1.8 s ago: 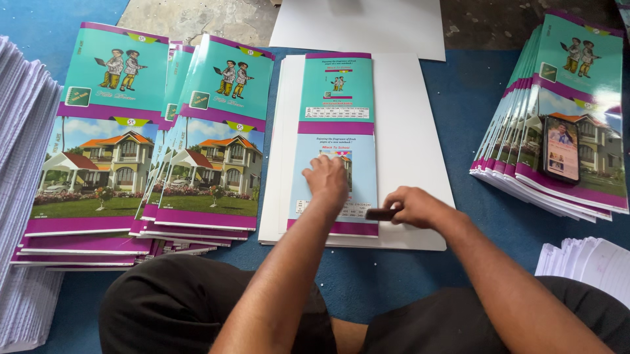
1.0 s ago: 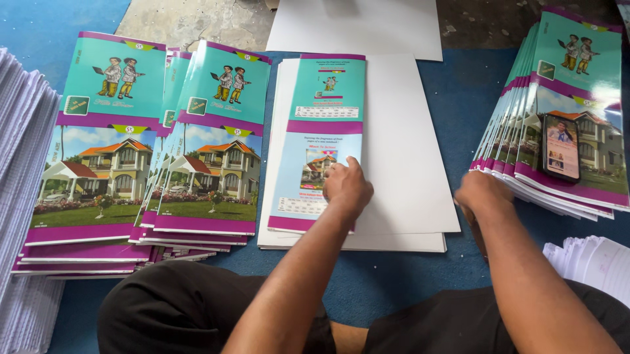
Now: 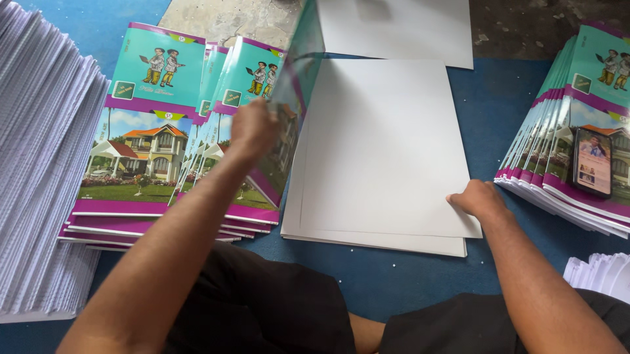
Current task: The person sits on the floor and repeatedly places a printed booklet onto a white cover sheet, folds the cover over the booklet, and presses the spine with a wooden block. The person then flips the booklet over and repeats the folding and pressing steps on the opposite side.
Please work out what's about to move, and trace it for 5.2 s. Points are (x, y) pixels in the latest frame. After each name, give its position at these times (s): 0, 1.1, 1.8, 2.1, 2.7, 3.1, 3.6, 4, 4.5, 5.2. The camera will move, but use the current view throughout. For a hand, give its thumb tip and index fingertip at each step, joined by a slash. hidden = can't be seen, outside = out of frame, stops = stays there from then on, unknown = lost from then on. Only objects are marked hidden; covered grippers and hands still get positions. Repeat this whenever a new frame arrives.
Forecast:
folded teal and purple printed cover: (290, 103) (249, 122) stops
printed cover sheet with white inside: (386, 146) (377, 138) (380, 141) (385, 142) (376, 141) (380, 135) (361, 121) (348, 120) (345, 120) (344, 127)
left hand: (272, 113)/(267, 114) (210, 151)/(188, 139) (306, 163)/(295, 152) (308, 170)/(301, 158) (320, 180)/(314, 172) (319, 176)/(318, 172) (323, 177)/(327, 166) (339, 161)/(334, 167) (335, 165)/(328, 169) (323, 167)/(317, 159)
right hand: (448, 199)/(469, 196) (463, 177)/(461, 173) (462, 179)/(465, 169) (467, 161)/(466, 162) (422, 154)/(437, 133) (407, 161)/(399, 139) (365, 164)/(369, 141) (348, 167)/(350, 149) (356, 148)/(375, 117) (354, 158)/(372, 127)

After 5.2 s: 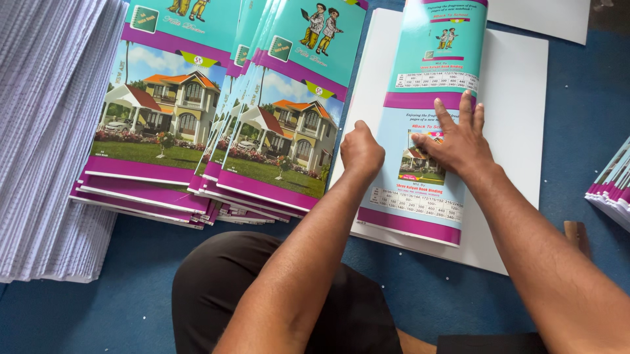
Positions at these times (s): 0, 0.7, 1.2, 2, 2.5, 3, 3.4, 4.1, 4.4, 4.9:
dark wooden block: (579, 244) (579, 244) (579, 244) (579, 244) (579, 244) (568, 254) (565, 244) (469, 157) (458, 156) (465, 101)
left hand: (370, 145)/(363, 135) (377, 139)/(379, 125) (389, 150)/(394, 142) (399, 152)/(411, 134) (405, 138)/(412, 130) (397, 147)/(412, 130) (403, 143)/(413, 131) (399, 151)/(412, 132) (404, 141)/(411, 130) (401, 142)/(413, 127)
right hand: (411, 140)/(437, 102) (411, 142)/(436, 106) (424, 135)/(452, 96) (420, 136)/(444, 104) (490, 156)/(491, 141) (553, 243)/(573, 242) (553, 240)/(561, 229) (468, 165)/(445, 140) (457, 168)/(437, 147) (464, 113)/(448, 95)

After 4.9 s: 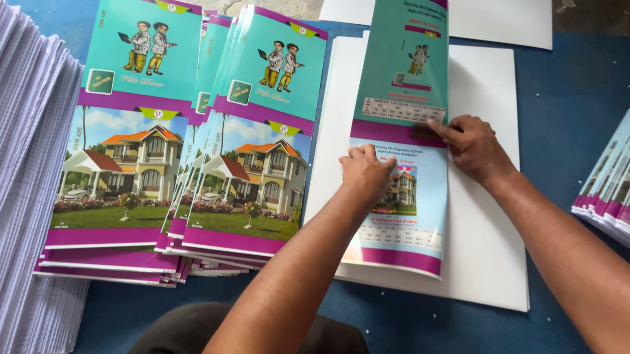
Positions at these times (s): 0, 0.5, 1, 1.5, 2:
dark wooden block: (438, 137) (440, 82) (441, 46) (444, 30) (440, 53)
left hand: (383, 175)/(394, 158) (382, 178)/(392, 159) (375, 186)/(388, 156) (373, 189)/(385, 154) (369, 188)/(386, 157)
right hand: (446, 140)/(426, 124) (445, 101)/(432, 84) (445, 69)/(445, 47) (449, 55)/(454, 34) (436, 82)/(434, 60)

